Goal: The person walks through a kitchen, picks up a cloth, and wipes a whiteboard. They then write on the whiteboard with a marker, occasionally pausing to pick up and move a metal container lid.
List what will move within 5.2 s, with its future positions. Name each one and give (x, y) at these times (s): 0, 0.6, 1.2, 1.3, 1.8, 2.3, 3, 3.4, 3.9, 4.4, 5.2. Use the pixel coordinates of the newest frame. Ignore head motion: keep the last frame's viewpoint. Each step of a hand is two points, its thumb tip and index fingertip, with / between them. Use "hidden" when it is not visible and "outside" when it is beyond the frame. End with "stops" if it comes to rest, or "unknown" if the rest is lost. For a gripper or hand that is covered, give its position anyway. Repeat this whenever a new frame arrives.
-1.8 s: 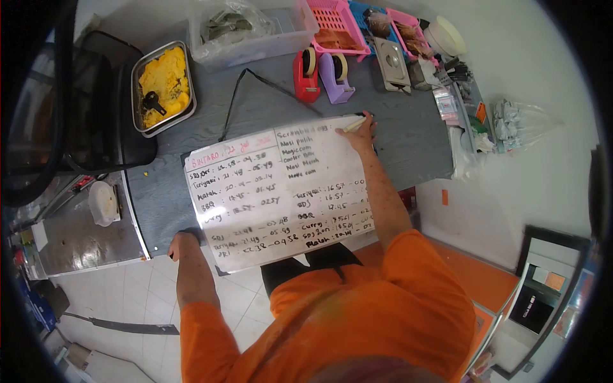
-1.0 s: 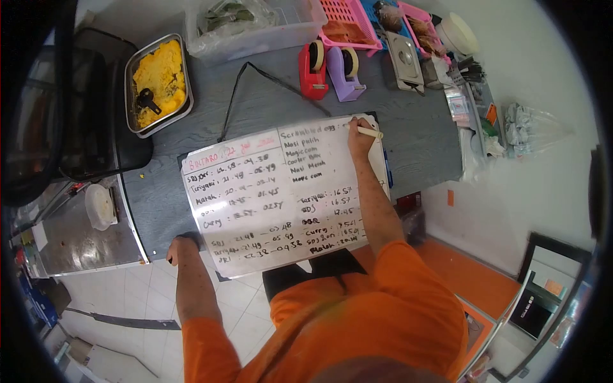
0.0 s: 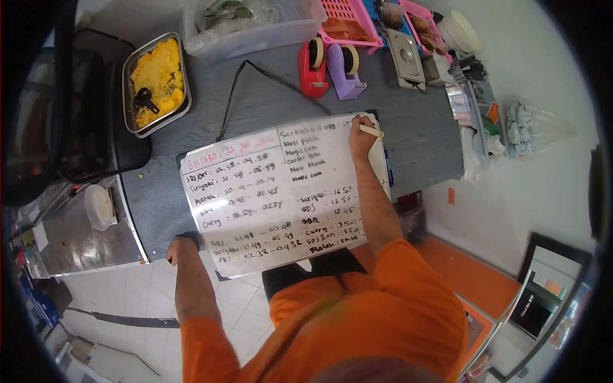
cream-colored whiteboard marker: (370, 130) (382, 131) (390, 127) (386, 123) (381, 119) (387, 117) (384, 125) (385, 123) (386, 126) stops
right hand: (357, 116)/(356, 127) (366, 119)/(362, 126) (364, 114)/(366, 115) (356, 111)/(359, 113) (361, 110)/(367, 112) (361, 107)/(367, 108) (359, 112)/(364, 111) (360, 113)/(363, 112) (366, 114)/(368, 112) (374, 117)/(374, 120) (372, 116)/(372, 127)

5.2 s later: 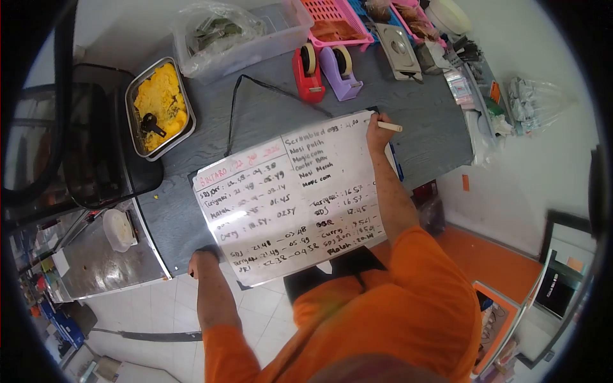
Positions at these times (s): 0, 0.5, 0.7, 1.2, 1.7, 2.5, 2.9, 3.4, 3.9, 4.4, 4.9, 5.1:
cream-colored whiteboard marker: (388, 125) (384, 123) (387, 124) (394, 127) (392, 124) (381, 134) (367, 149) (363, 149) (368, 150) stops
left hand: (188, 254)/(198, 257) (189, 256)/(199, 258) (190, 257)/(199, 259) (191, 258)/(200, 260) (191, 260)/(200, 261) (191, 265)/(201, 266) stops
right hand: (373, 113)/(374, 124) (375, 112)/(374, 121) (376, 112)/(375, 121) (381, 115)/(379, 120) (380, 113)/(379, 119) (368, 120)/(364, 124) (352, 136)/(354, 146) (352, 136)/(353, 147) (357, 136)/(357, 147) (364, 136)/(362, 147) stops

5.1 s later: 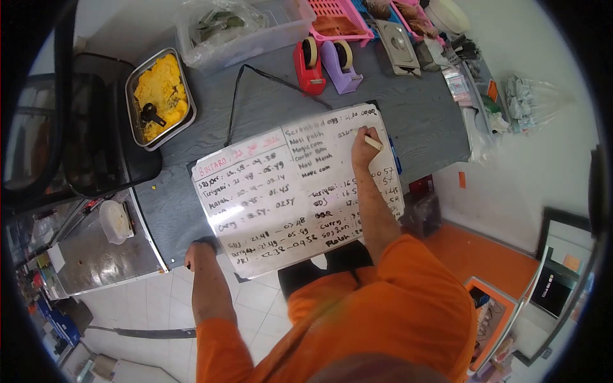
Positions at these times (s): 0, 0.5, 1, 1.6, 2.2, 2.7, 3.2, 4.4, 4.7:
cream-colored whiteboard marker: (372, 142) (387, 144) (394, 138) hidden hidden hidden hidden hidden hidden
right hand: (365, 127)/(362, 138) (379, 130)/(374, 134) (380, 127)/(381, 127) (374, 157)/(376, 144) (375, 153)/(377, 139) (371, 158)/(373, 144) (371, 161)/(373, 147) (372, 169)/(374, 155) (376, 171)/(379, 159)

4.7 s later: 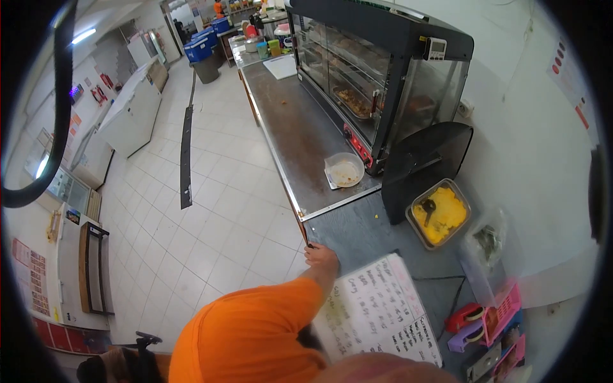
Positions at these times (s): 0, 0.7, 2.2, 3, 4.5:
cream-colored whiteboard marker: hidden (429, 382) (424, 382) outside (406, 374)
left hand: (311, 244)/(310, 250) (314, 239)/(314, 246) (320, 266)/(310, 261) (319, 267)/(309, 261) (311, 261)/(303, 256)
right hand: (395, 382)/(403, 381) (436, 369)/(437, 369) (431, 373)/(425, 375) (435, 382)/(429, 381) (415, 364)/(409, 369)

